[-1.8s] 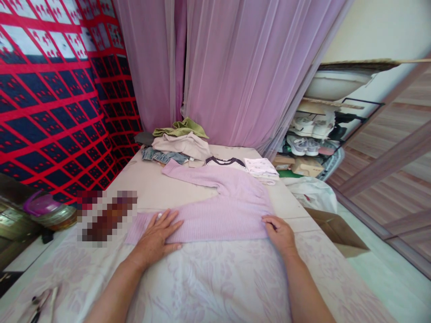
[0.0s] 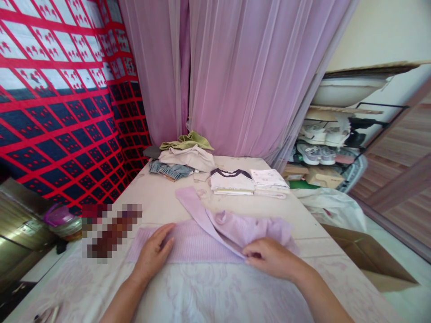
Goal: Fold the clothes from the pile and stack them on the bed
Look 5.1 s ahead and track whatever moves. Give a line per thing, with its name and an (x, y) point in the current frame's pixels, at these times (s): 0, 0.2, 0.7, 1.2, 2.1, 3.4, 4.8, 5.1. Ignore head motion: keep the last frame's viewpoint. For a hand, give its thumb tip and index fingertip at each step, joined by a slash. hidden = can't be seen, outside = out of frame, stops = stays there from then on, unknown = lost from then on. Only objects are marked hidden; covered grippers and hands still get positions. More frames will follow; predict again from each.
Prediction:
lilac ribbed pants: (219, 238) (218, 237) (224, 236) (230, 233) (232, 228) (231, 232) (221, 236) (222, 236)
left hand: (171, 238)/(175, 227) (175, 232)/(182, 221) (230, 214)/(219, 216) (224, 206)/(221, 210) (225, 207)/(224, 201) (184, 230)/(191, 228) (148, 234)/(148, 233) (149, 245)/(147, 240)
right hand: (249, 257)/(250, 265) (265, 226)/(261, 229) (279, 220)/(281, 218) (286, 234)/(279, 220) (288, 219)/(286, 217) (258, 220)/(255, 224) (257, 245)/(251, 243) (264, 249)/(257, 251)

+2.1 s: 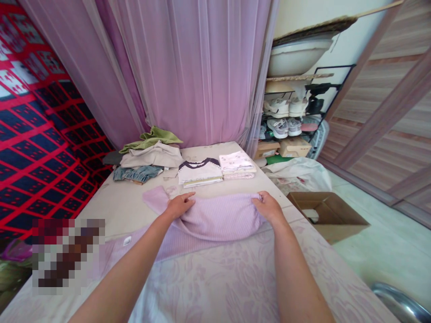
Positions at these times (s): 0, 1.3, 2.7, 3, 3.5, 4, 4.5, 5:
lilac ribbed pants: (202, 220) (199, 225) (187, 232) (188, 231) (197, 228) (192, 217) (195, 212) (195, 217)
left hand: (193, 200)/(194, 195) (147, 235)/(156, 232) (108, 249)/(111, 247) (112, 260)/(112, 255) (119, 252)/(112, 258) (112, 228)/(106, 217) (118, 221)/(111, 211) (119, 228)/(120, 217)
right hand: (253, 199)/(253, 197) (226, 206)/(225, 210) (221, 232)/(217, 231) (228, 234)/(223, 237) (251, 204)/(259, 199) (251, 197)/(259, 191) (259, 187)/(263, 186) (252, 197)/(261, 194)

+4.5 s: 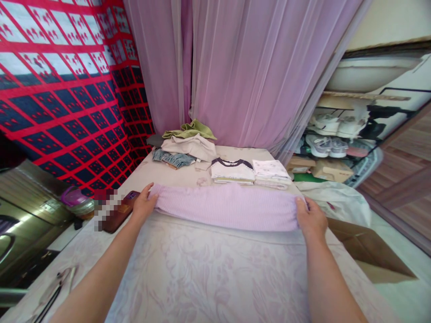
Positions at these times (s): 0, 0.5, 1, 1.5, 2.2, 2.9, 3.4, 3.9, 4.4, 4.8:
left hand: (157, 194)/(152, 185) (157, 201)/(157, 191) (174, 206)/(175, 199) (175, 220)/(175, 213) (171, 216)/(173, 214) (156, 208)/(156, 202) (152, 206)/(153, 202) (178, 217)/(181, 205) (182, 221)/(183, 205) (193, 222)/(193, 208)
right hand: (296, 198)/(298, 198) (284, 206)/(293, 206) (241, 190)/(237, 189) (230, 192)/(229, 193) (212, 208)/(209, 204) (196, 229)/(191, 219) (198, 227)/(193, 218) (197, 228)/(193, 217) (279, 217)/(275, 211) (297, 220)/(295, 221)

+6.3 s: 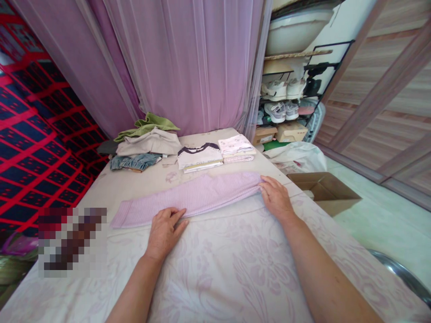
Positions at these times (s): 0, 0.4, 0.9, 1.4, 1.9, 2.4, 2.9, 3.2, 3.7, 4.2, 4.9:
left hand: (186, 220)/(185, 210) (182, 215)/(179, 206) (178, 214)/(176, 201) (181, 214)/(177, 202) (185, 220)/(188, 212) (183, 216)/(186, 215) (185, 219)/(187, 213) (192, 225)/(193, 206) unknown
right hand: (261, 188)/(255, 186) (252, 186)/(245, 179) unknown

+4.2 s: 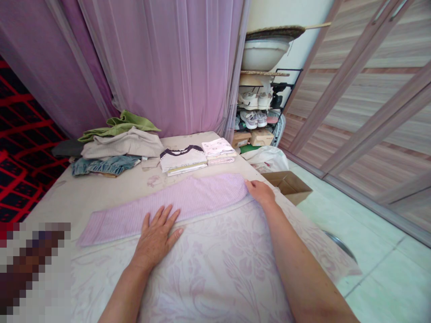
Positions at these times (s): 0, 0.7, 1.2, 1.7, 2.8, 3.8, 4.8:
right hand: (246, 180)/(248, 185) (238, 180)/(242, 175) (243, 182)/(248, 178) (224, 190)/(223, 182) (193, 178)/(189, 176) (193, 179)/(193, 179) (194, 200)/(196, 189)

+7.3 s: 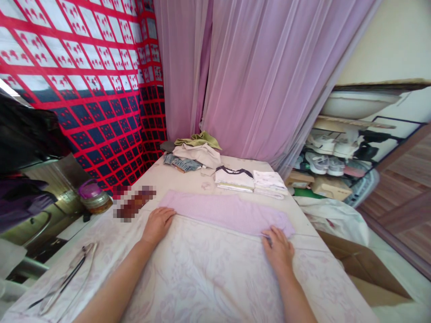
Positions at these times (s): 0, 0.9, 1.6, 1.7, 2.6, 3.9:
left hand: (173, 218)/(177, 214) (173, 212)/(176, 211) (164, 184)/(167, 186) (168, 184)/(169, 188) (184, 206)/(184, 200) (233, 237)/(234, 239)
right hand: (265, 237)/(263, 234) (273, 230)/(268, 225) (302, 207)/(296, 196) (292, 206)/(286, 196) (254, 221)/(248, 215) (269, 226)/(265, 220)

